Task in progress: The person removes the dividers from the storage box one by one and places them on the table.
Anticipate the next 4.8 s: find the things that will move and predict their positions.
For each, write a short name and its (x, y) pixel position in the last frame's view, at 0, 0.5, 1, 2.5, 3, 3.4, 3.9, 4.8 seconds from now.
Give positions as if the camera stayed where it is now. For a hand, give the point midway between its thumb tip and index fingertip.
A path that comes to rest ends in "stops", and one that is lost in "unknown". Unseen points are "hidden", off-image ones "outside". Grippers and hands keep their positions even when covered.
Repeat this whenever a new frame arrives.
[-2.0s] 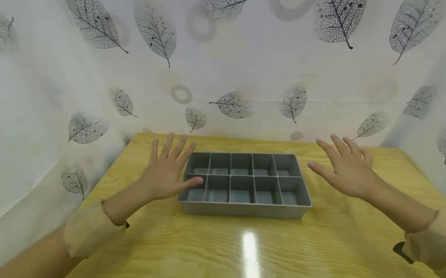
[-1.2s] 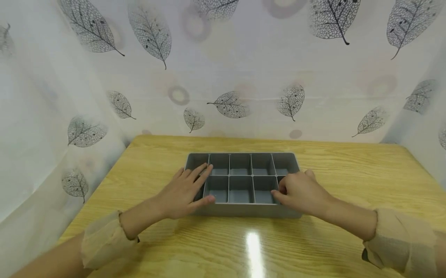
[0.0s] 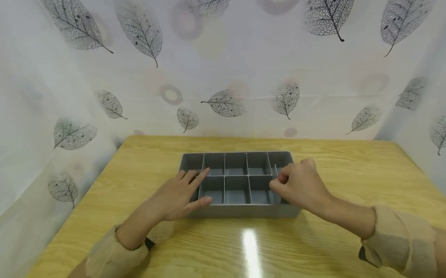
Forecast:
gray square plastic divider: (277, 175) (278, 167) (304, 139) (317, 147) stops
right hand: (285, 187) (290, 176) (320, 140) (330, 144) (332, 150) (328, 134) (303, 135) (273, 167)

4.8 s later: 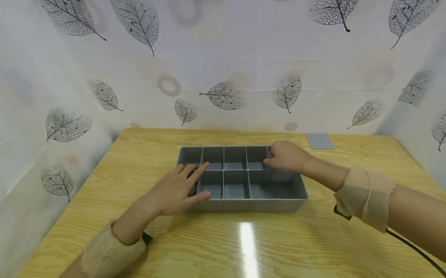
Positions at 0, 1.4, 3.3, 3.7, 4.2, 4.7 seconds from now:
gray square plastic divider: (268, 155) (279, 132) (343, 142) (340, 141) stops
right hand: (273, 162) (291, 132) (360, 144) (334, 129) (274, 136) (248, 166)

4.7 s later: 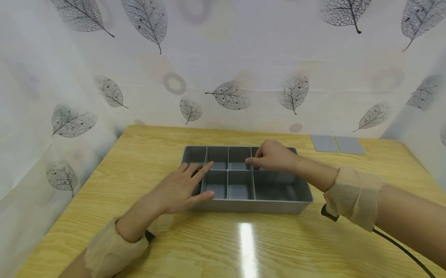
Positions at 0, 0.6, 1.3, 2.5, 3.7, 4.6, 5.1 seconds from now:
gray square plastic divider: (251, 156) (251, 156) (249, 143) (332, 149) hidden (331, 162) (331, 162)
right hand: (253, 167) (256, 164) (261, 145) (348, 158) unknown

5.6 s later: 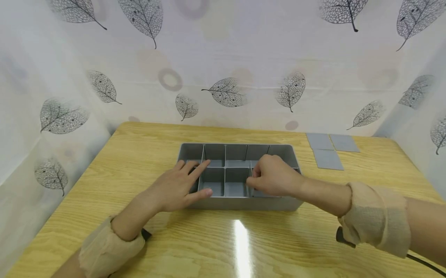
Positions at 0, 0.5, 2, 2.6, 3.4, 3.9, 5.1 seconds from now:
gray square plastic divider: (251, 175) (252, 168) (363, 160) (358, 163) stops
right hand: (259, 185) (262, 179) (382, 167) (375, 170) unknown

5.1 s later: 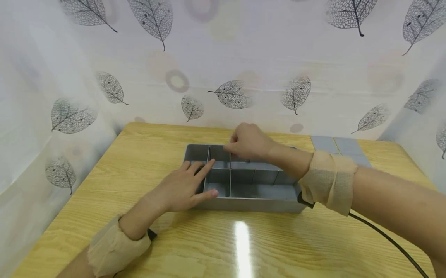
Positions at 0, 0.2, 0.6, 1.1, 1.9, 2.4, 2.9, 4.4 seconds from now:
gray square plastic divider: (230, 151) (230, 128) (265, 98) (326, 131) (348, 187) (342, 185) stops
right hand: (233, 152) (239, 133) (281, 114) (339, 149) (364, 202) (363, 186) (299, 160) (232, 188)

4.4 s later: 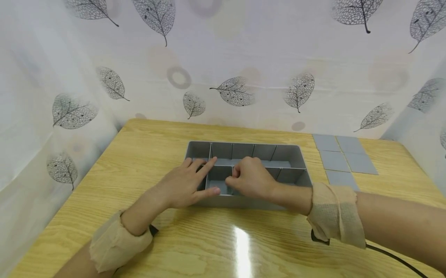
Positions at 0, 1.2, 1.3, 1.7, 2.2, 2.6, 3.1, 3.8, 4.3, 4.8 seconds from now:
gray square plastic divider: (232, 177) (253, 147) (268, 143) (332, 149) (377, 182) (375, 185) (373, 185) hidden hidden hidden
right hand: (234, 186) (269, 154) (285, 152) (347, 159) (396, 189) (394, 191) (389, 187) (284, 142) (216, 157) (212, 161)

